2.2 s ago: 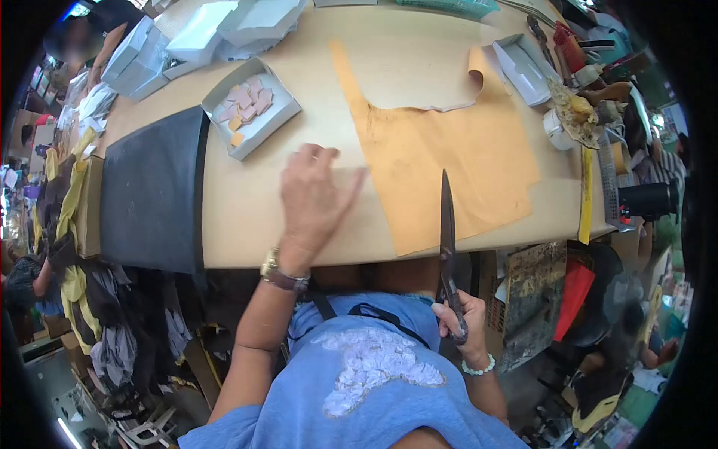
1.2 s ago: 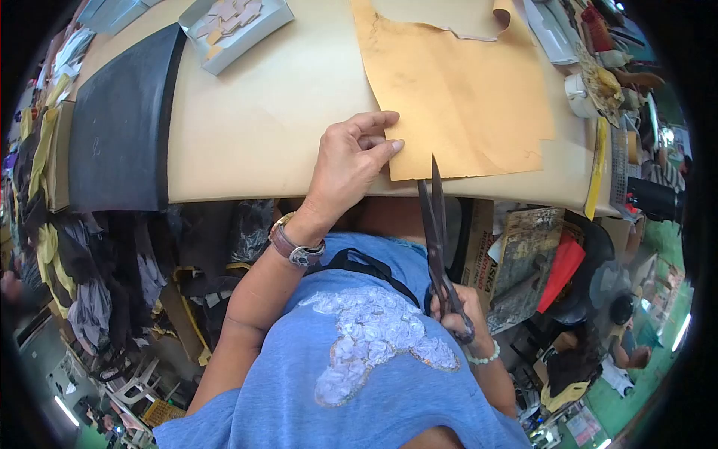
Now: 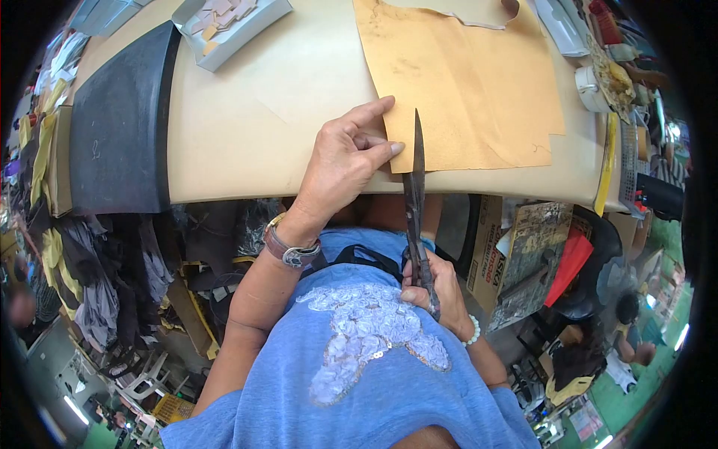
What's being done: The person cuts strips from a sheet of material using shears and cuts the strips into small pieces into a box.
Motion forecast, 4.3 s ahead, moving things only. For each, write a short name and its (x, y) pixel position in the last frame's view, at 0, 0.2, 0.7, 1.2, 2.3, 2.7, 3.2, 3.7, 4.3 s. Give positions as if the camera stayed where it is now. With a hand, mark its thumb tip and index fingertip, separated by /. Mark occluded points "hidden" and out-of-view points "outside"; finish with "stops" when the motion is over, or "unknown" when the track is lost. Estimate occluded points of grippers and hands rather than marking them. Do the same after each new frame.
large black metal shears: (415, 210) (415, 210) (415, 211) (414, 213) (413, 189) (412, 179) (409, 177) (402, 151) (402, 152)
orange leather sheet: (467, 92) (467, 93) (466, 92) (467, 94) (462, 79) (454, 73) (452, 71) (451, 68) (450, 62)
long orange leather strip with pink underside: hidden hidden hidden hidden (392, 133) (387, 117) (378, 99) (372, 83) (369, 72)
left hand: (399, 148)/(388, 104) (401, 147)/(386, 104) (398, 145)/(387, 104) (400, 147)/(387, 102) (394, 123)/(383, 86) (389, 122)/(374, 76) (381, 79)/(370, 51) (376, 88)/(362, 51) (368, 47)/(356, 24)
right hand: (392, 297)/(411, 276) (391, 298)/(410, 276) (392, 296)/(411, 278) (391, 295)/(414, 285) (395, 267)/(417, 269) (396, 249)/(416, 253) (396, 245)/(416, 255) (390, 218)/(411, 230) (389, 220)/(414, 233)

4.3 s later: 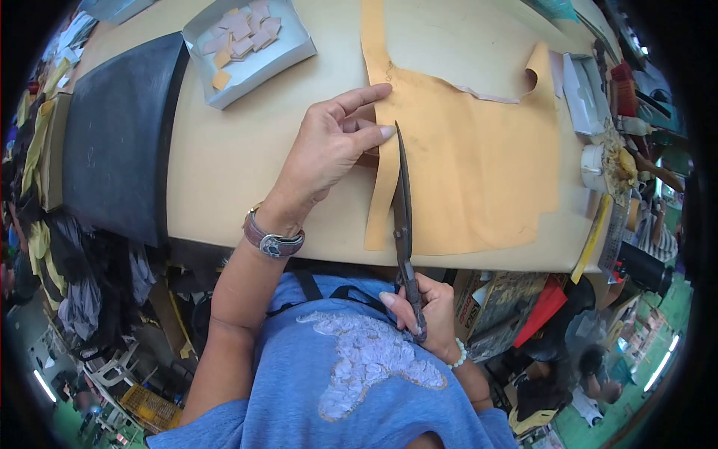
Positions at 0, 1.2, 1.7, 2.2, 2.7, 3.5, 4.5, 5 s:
large black metal shears: (403, 231) (403, 207) (406, 183) (407, 187) (412, 162) (401, 167) (404, 156) (396, 161)
orange leather sheet: (471, 166) (475, 160) (480, 159) (485, 160) stops
long orange leather strip with pink underside: (388, 155) (385, 131) (396, 130) (386, 127) (400, 123) (381, 100) (394, 101) (375, 64)
left hand: (394, 132)/(384, 92) (391, 102)/(378, 61) (396, 114)/(383, 62) (396, 82)/(382, 42) (406, 94)/(391, 42) (395, 52)/(381, 15) (412, 60)/(387, 10) (388, 27)/outside
right hand: (381, 296)/(401, 307) (381, 277)/(401, 289) (381, 257)/(401, 268) (382, 260)/(400, 270) (383, 241)/(403, 253) (372, 248)/(393, 258) (372, 230)/(393, 243) (364, 243)/(387, 254)

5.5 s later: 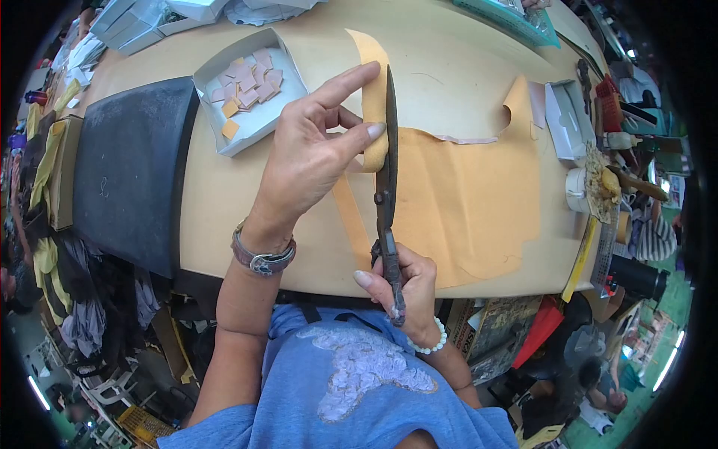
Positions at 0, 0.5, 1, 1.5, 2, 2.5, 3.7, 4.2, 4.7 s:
large black metal shears: (385, 199) (383, 199) (374, 204) (381, 172) (379, 176) (388, 178) (462, 208) stops
long orange leather strip with pink underside: (372, 161) (373, 161) (356, 129) (368, 156) (366, 155) (362, 161) (418, 253) (435, 245) (450, 260)
left hand: (381, 132)/(369, 77) (383, 132)/(369, 75) (362, 90)/(354, 50) (375, 130)/(368, 71) (371, 132)/(364, 71) (370, 134)/(363, 73) (416, 285)/(420, 269) (320, 232)/(322, 225) (311, 232)/(306, 213)
right hand: (353, 274)/(375, 281) (352, 269)/(375, 278) (343, 287)/(371, 281) (340, 271)/(370, 253) (340, 257)/(365, 261) (348, 251)/(371, 259) (557, 235)/(542, 241) (601, 249)/(596, 235) (346, 228)/(343, 218)

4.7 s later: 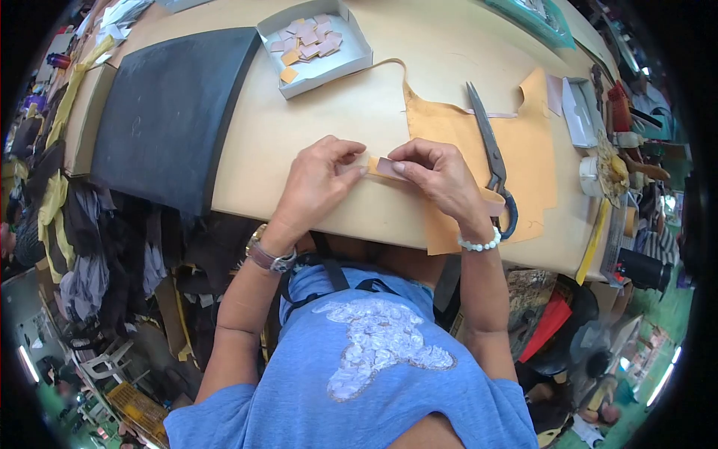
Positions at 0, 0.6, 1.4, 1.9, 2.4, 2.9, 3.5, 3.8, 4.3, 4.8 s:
long orange leather strip with pink underside: (491, 202) (491, 204) (485, 206) (484, 207) (484, 208) (484, 209) (403, 167) (393, 175) (394, 243) (327, 212)
left hand: (363, 169)/(359, 153) (378, 159)/(375, 145) (375, 144)/(375, 124) (384, 150)/(375, 124) (386, 152)/(372, 120) (384, 151)/(371, 119) (295, 123)/(276, 85) (269, 140)/(249, 100) (396, 252)/(405, 217) (373, 170)/(375, 189)
right hand: (399, 167)/(395, 159) (402, 162)/(399, 147) (399, 154)/(400, 141) (399, 153)/(400, 139) (400, 153)/(400, 139) (398, 154)/(400, 140) (490, 226)/(498, 219) (497, 223)/(500, 203) (422, 254)/(411, 227) (493, 220)/(507, 205)

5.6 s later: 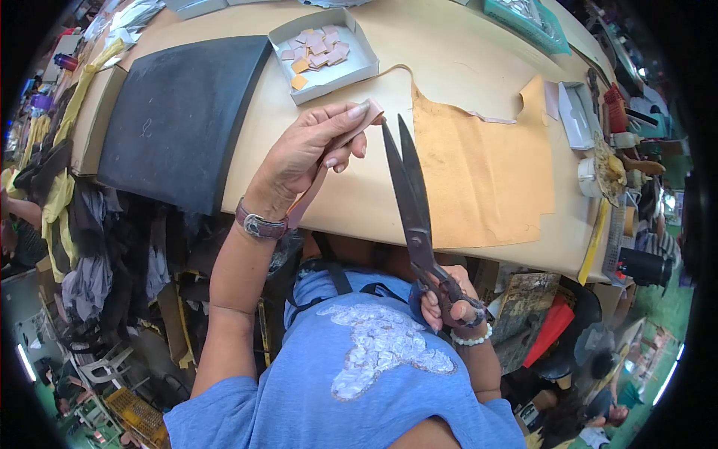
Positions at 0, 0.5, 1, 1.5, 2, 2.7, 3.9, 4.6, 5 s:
large black metal shears: (417, 236) (415, 233) (441, 222) (411, 226) (396, 225) (365, 198) (364, 210) (367, 207) (367, 198)
long orange leather strip with pink underside: (314, 185) (308, 191) (291, 186) (361, 145) (359, 139) (282, 187) (285, 175) (322, 122) (341, 124)
shallow white cardboard box of leather squares: (323, 55) (323, 55) (324, 52) (342, 103) stops
left hand: (354, 103)/(378, 120) (368, 119)/(383, 133) (341, 86)/(336, 81) (359, 141)/(362, 144) (361, 134)/(362, 144) (336, 111)/(336, 125) (330, 107)/(331, 103) (325, 117)/(327, 121) (337, 118)/(341, 121)
right hand: (461, 313)/(436, 297) (451, 307)/(434, 297) (427, 294)/(437, 292) (397, 298)/(417, 292) (379, 295)/(414, 288) (350, 276)/(386, 267) (350, 283)/(383, 275) (351, 280)/(383, 271) (348, 276)/(384, 266)

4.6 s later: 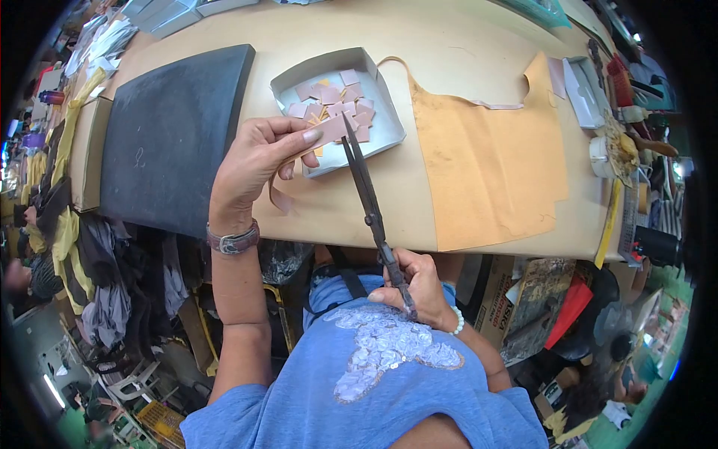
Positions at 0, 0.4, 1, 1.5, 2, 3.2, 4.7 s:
large black metal shears: (374, 219) (372, 210) (368, 211) (368, 215) (365, 202) (375, 213) (370, 225)
long orange leather strip with pink underside: (314, 137) (335, 137) (332, 137) (333, 141) (336, 147) (320, 137) (314, 136)
left hand: (316, 132)/(320, 133) (329, 132)/(335, 132) (327, 131)/(332, 133) (327, 135)/(334, 137) (329, 141)/(336, 143) (317, 136)/(324, 139) (315, 129)/(322, 130)
right hand: (364, 297)/(396, 283) (361, 293)/(396, 277) (357, 274)/(390, 277) (358, 295)/(386, 280) (352, 283)/(384, 270) (361, 286)/(391, 280) (357, 298)/(389, 285)

